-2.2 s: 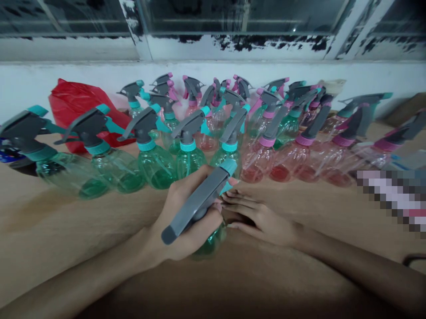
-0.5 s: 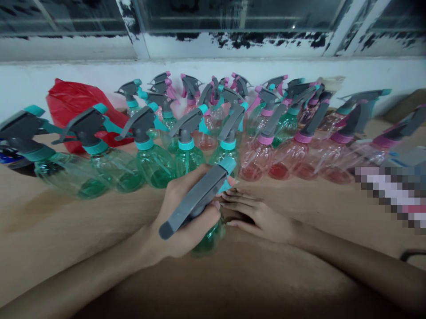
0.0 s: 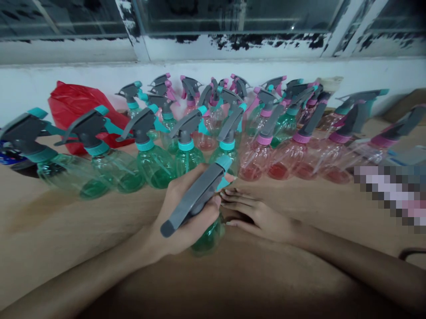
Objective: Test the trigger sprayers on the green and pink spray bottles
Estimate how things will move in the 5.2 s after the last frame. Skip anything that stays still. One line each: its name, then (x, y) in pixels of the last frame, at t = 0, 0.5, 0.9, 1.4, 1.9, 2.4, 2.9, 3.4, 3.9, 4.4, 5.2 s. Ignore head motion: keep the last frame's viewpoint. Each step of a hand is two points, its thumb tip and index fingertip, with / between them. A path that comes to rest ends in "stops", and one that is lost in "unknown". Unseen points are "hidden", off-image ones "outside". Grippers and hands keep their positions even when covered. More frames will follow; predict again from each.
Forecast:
green spray bottle with grey and teal trigger: (202, 215) (205, 213) (199, 219) (147, 257) (25, 256) outside (15, 191) (39, 185) (33, 179) stops
green spray bottle with grey and teal trigger: (64, 167) (64, 167) (64, 167) (64, 167) (64, 167) (64, 167) (68, 182) (59, 194) (64, 243) (156, 230) (198, 202)
left hand: (217, 201)/(230, 184) (231, 203)/(221, 167) (218, 215)/(201, 193) (90, 297)/(117, 262) outside outside unknown
right hand: (232, 227)/(220, 205) (226, 250)/(216, 202) (192, 268)/(200, 202) outside/(130, 239) outside (16, 215)/(52, 179) (41, 198)/(73, 162) (40, 210)/(62, 172) (50, 276)/(82, 223) (148, 264)/(170, 213) (231, 234)/(220, 203)

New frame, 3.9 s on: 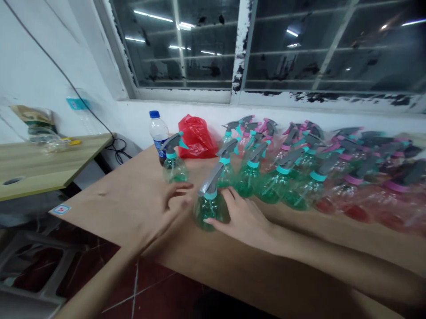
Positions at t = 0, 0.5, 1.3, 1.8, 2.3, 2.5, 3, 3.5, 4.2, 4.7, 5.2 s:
green spray bottle with grey and teal trigger: (210, 205) (275, 214) (310, 203) (307, 203) (310, 203) (310, 202) (307, 202) (306, 200) (307, 199) (305, 200) (302, 200)
left hand: (191, 195)/(192, 186) (292, 203)/(300, 186) (322, 200)/(337, 193) (317, 199)/(331, 190) (321, 199)/(334, 188) (320, 199)/(336, 186) (316, 197)/(328, 191) (316, 198)/(330, 184) (319, 198)/(333, 182) (315, 196)/(324, 192) (314, 195)/(321, 185)
right hand: (210, 220)/(218, 196) (271, 234)/(275, 208) (317, 245)/(301, 216) (316, 243)/(302, 217) stops

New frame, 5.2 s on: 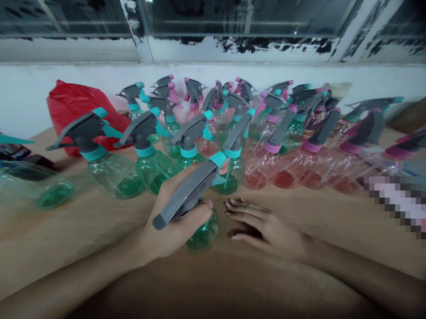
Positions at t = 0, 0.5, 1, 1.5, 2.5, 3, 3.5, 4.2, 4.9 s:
green spray bottle with grey and teal trigger: (196, 210) (197, 209) (196, 210) (197, 209) (197, 208) (197, 209) (197, 209) (199, 216) (66, 242)
left hand: (210, 199)/(222, 180) (213, 200)/(229, 173) (209, 199)/(224, 187) (209, 197)/(222, 185) (210, 201)/(230, 170) unknown

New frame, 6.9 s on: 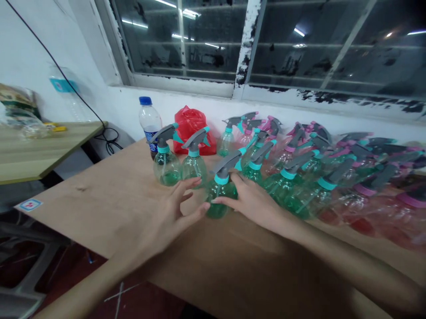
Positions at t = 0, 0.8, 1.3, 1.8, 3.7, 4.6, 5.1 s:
green spray bottle with grey and teal trigger: (220, 191) (304, 234) (328, 223) hidden (312, 216) (314, 215) (304, 217)
left hand: (206, 205)/(202, 180) (335, 217)/(338, 204) (346, 208)/(342, 209) unknown
right hand: (216, 197)/(224, 175) (311, 274)/(297, 221) (325, 263)/(306, 232) (324, 255)/(307, 232) stops

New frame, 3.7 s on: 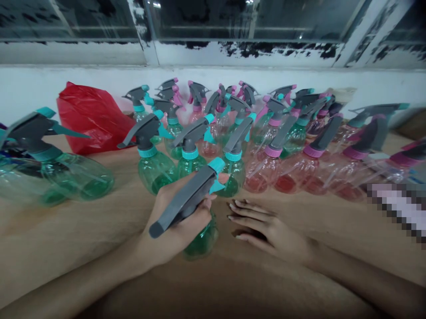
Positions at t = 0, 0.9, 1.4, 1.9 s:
left hand: (207, 201)/(220, 189) (205, 209)/(220, 197) (202, 204)/(209, 207) (207, 196)/(213, 190)

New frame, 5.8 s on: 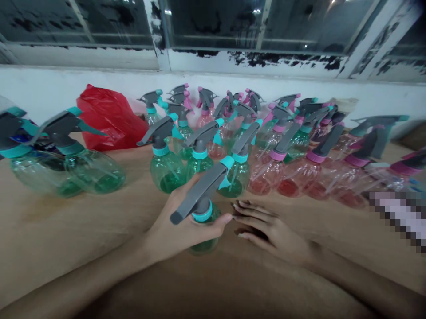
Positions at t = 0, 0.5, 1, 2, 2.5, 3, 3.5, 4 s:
green spray bottle with grey and teal trigger: (203, 216) (200, 220) (123, 214) (132, 172) (129, 169) stops
green spray bottle with grey and teal trigger: (165, 164) (165, 164) (165, 164) (164, 172) (161, 192) (161, 242) (211, 235) (215, 223)
left hand: (225, 214)/(220, 175) (201, 226)/(195, 220) (110, 219)/(111, 207) (124, 167)/(120, 160) (107, 172)/(109, 155) (172, 269)/(161, 193) (224, 215)/(225, 221) (225, 206)/(234, 202)
right hand: (244, 238)/(232, 221) (225, 222)/(217, 209) (174, 194)/(179, 179) (150, 174)/(168, 158) (147, 199)/(170, 176) (167, 264)/(173, 228) (204, 273)/(216, 217) (242, 258)/(229, 215)

